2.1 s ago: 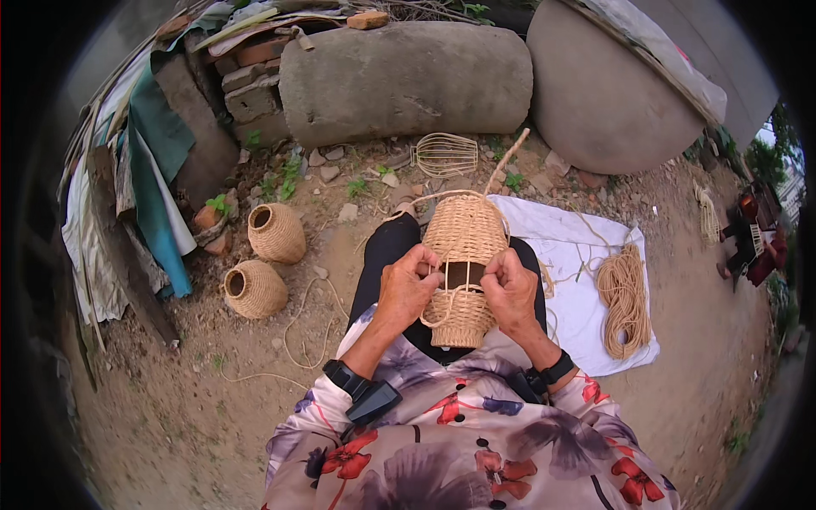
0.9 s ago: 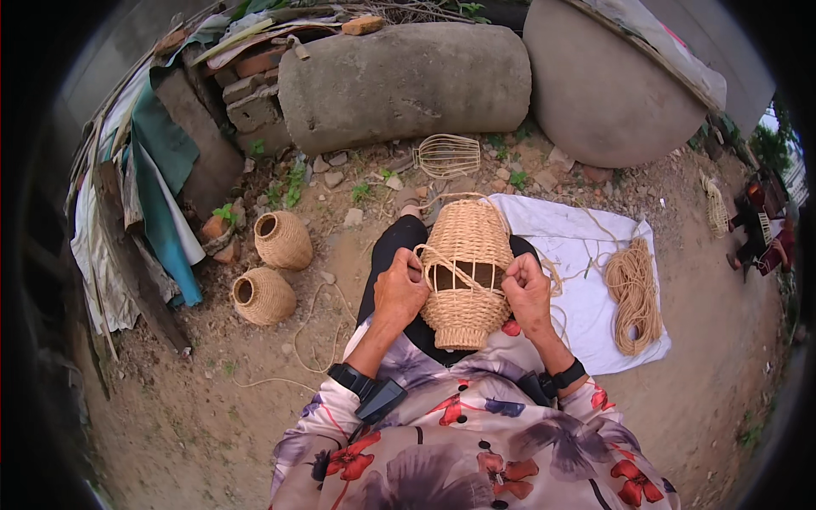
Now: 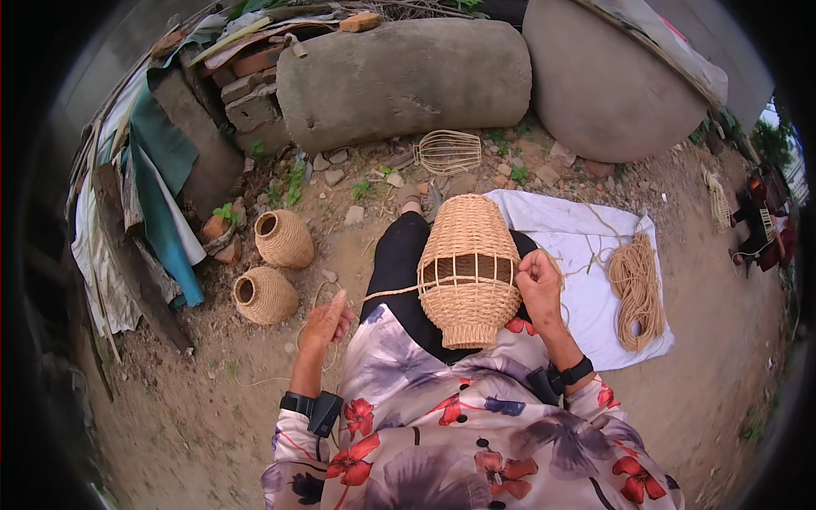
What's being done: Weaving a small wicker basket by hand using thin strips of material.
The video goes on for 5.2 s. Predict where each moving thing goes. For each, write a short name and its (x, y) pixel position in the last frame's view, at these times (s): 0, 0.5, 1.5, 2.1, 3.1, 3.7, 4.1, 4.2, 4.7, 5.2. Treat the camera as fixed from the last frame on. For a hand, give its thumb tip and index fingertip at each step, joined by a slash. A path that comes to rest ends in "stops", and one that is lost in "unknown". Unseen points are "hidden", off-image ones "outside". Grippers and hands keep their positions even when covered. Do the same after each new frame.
short tan weaving strand: (363, 298) (399, 264) (399, 283) (421, 266) (431, 273) (437, 266) (426, 247) (425, 249) (431, 264) (313, 298)
left hand: (343, 292)/(351, 316) (417, 276)/(416, 281) (399, 282)/(398, 282) (430, 269)/(433, 277) (417, 274)/(416, 272) (430, 258)/(416, 285) (442, 273)/(437, 273) (447, 278)/(440, 276) (439, 281)/(425, 264) (317, 281)/(320, 288)
right hand: (520, 273)/(523, 272) (525, 277)/(529, 274) (519, 281)/(521, 279) (529, 274)/(526, 268) (474, 267)/(478, 261) (466, 272)/(468, 257) (476, 274)/(478, 261) (477, 275)/(478, 262) (481, 273)/(484, 263) (501, 271)/(505, 262)

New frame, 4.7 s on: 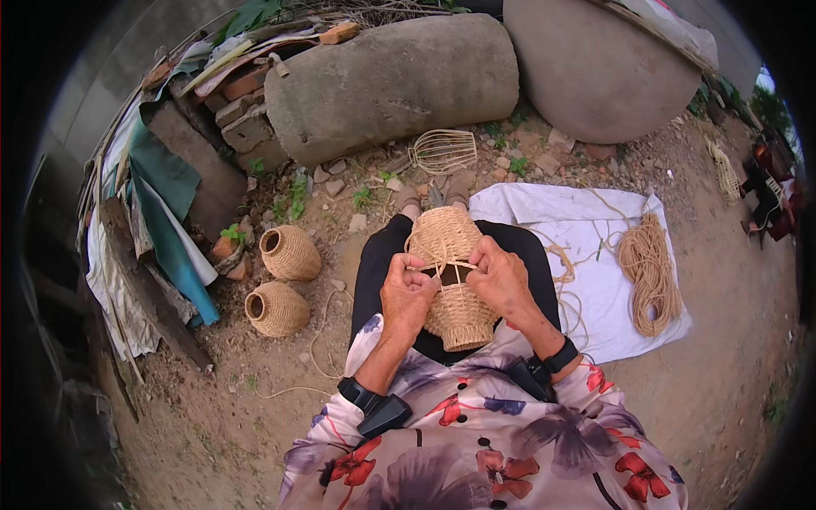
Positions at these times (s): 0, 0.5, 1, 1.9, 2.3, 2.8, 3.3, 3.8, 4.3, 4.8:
short tan weaving strand: (426, 268) (318, 308) (341, 282) (421, 272) (436, 268) (340, 274) (370, 310) (420, 257) (349, 274) (386, 268)
left hand: (436, 284)/(420, 268) (321, 292)/(324, 299) (356, 280)/(356, 273) (429, 272)/(423, 271) (436, 272)/(426, 242) (333, 297)/(324, 282) (363, 294)/(363, 292) (427, 274)/(414, 268) (352, 289)/(348, 288) (420, 272)/(413, 274)
right hand: (477, 273)/(479, 262) (498, 268)/(501, 259) (496, 270)/(499, 263) (495, 270)/(495, 265) (500, 272)/(501, 266) (502, 276)/(504, 271) (478, 256)/(482, 244) (474, 262)/(476, 256) (501, 258)/(505, 255) (505, 262)/(508, 258)

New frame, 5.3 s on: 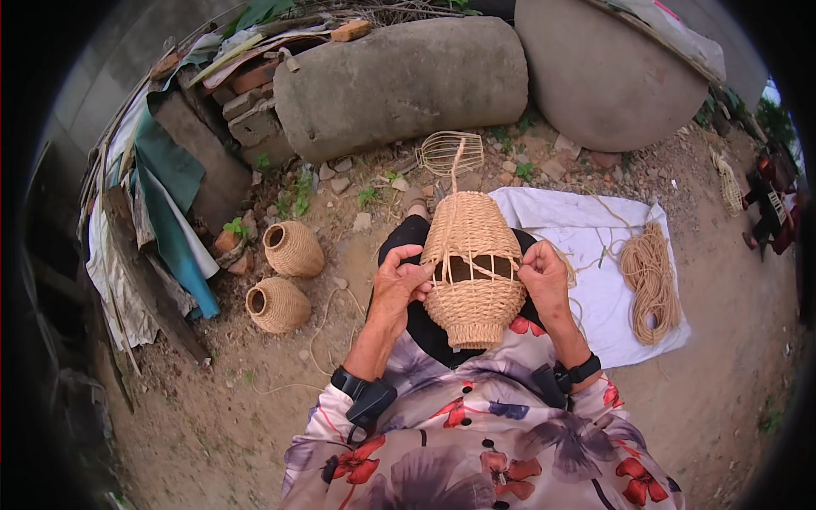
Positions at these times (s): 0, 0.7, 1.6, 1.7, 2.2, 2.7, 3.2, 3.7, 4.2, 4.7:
short tan weaving strand: (445, 242) (421, 291) (416, 293) (424, 298) (393, 292) (397, 280) (392, 246) (397, 250) (375, 249) (450, 259)
left hand: (430, 268)/(418, 252) (426, 278)/(419, 280) (424, 274)/(422, 276) (425, 277)/(418, 276) (392, 295)/(389, 290) (390, 288)/(389, 294) (394, 263)/(400, 262) (404, 268)/(404, 275) (387, 259)/(390, 265) (449, 278)/(443, 280)
right hand: (520, 268)/(525, 264) (524, 269)/(531, 267) (523, 274)/(528, 272) (523, 274)/(528, 272) (522, 272)/(529, 271) (533, 270)/(542, 271) (543, 277)/(545, 274) (496, 270)/(502, 265) stops

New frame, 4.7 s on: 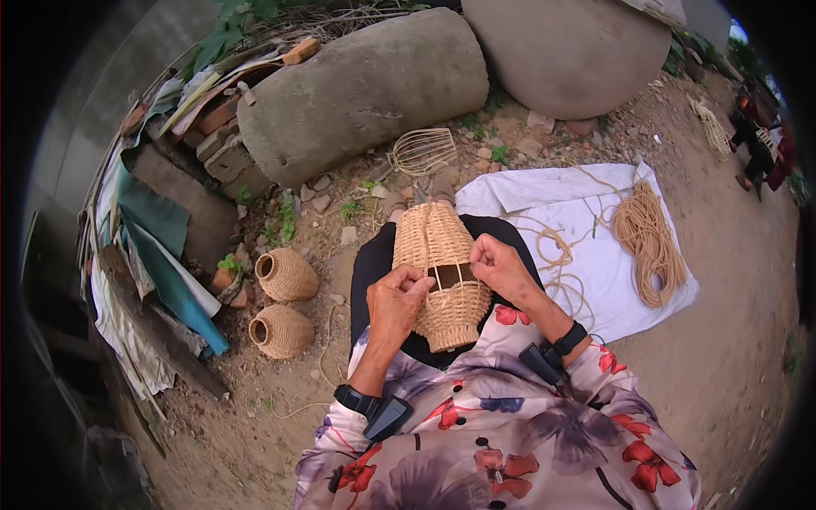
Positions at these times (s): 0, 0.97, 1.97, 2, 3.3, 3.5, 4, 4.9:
short tan weaving strand: (426, 261) (376, 291) (384, 297) (385, 297) (396, 298) (394, 292) (390, 267) (418, 274)
left hand: (428, 280)/(423, 284) (374, 306)/(373, 308) (382, 300)/(368, 292) (383, 301)/(369, 293) (394, 294)/(383, 287) (395, 298)/(392, 296) (393, 279)/(398, 285) (425, 286)/(410, 273)
right hand: (475, 269)/(478, 263) (481, 268)/(484, 263) (490, 268)/(495, 262) (490, 267)/(495, 262) (503, 265)/(508, 262) (505, 262)/(510, 260) (523, 255)/(531, 255) (446, 286)/(440, 279)

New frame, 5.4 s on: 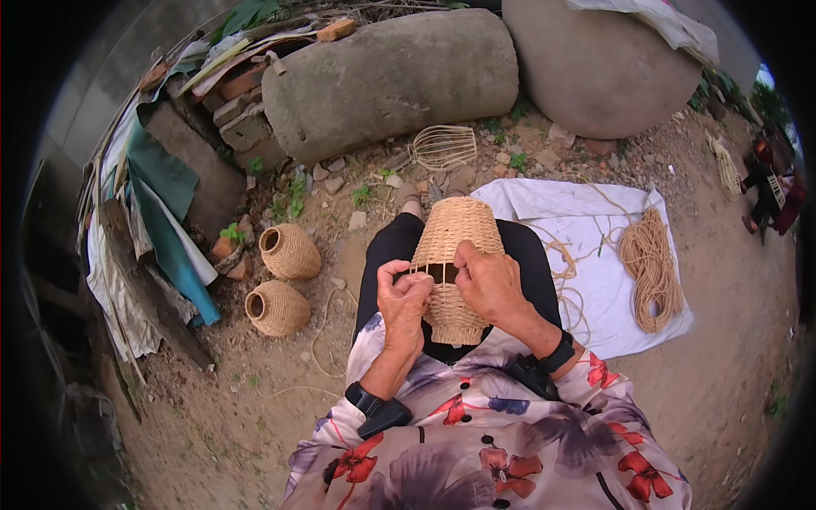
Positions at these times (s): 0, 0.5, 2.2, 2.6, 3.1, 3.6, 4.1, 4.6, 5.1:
short tan weaving strand: (427, 269) (440, 270) (442, 267) (385, 270) (426, 279) (393, 275) (414, 265) (417, 274) (412, 284)
left hand: (426, 278)/(405, 267) (405, 280)/(405, 274) (415, 281)/(407, 255) (393, 274)/(398, 271) (421, 280)/(412, 257) (400, 285)/(388, 273) (414, 278)/(408, 275) (417, 274)/(401, 263) (408, 288)/(400, 279)
right hand: (465, 269)/(465, 264) (508, 271)/(506, 267) (492, 272)/(490, 268) (497, 273)/(495, 273) (494, 277)/(493, 274) (504, 273)/(504, 271) (510, 273)/(508, 272) (514, 274)/(514, 271) (516, 271)/(519, 267)

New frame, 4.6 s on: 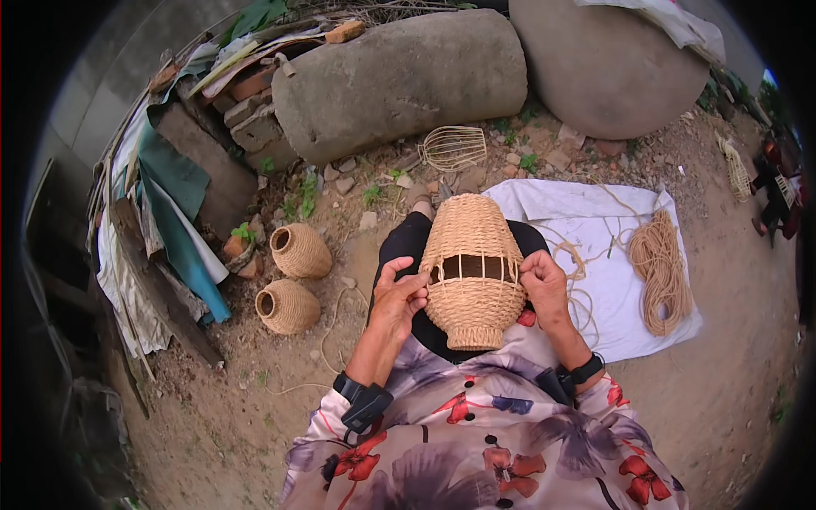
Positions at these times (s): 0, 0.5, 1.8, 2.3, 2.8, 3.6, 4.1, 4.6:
partly woven wicker basket: (473, 270) (472, 272) (462, 266) (463, 265) (472, 262) (494, 266) stops
long loose tan cord: (580, 306) (580, 306) (580, 306) (580, 306) (579, 286) (634, 261) (404, 223) (383, 279)
left hand: (426, 274)/(410, 263) (416, 288)/(409, 279) (428, 272)/(422, 278) (420, 280)/(415, 278) (427, 287)/(424, 290) (441, 263)/(449, 270) (202, 264)/(206, 270) (315, 284)/(312, 283)
right hand: (522, 275)/(522, 272) (524, 272)/(527, 268) (603, 334)/(602, 335) (545, 337)/(543, 332) (548, 302)/(548, 299) (499, 309)/(493, 294) (511, 348)/(510, 345) (425, 291)/(426, 228)

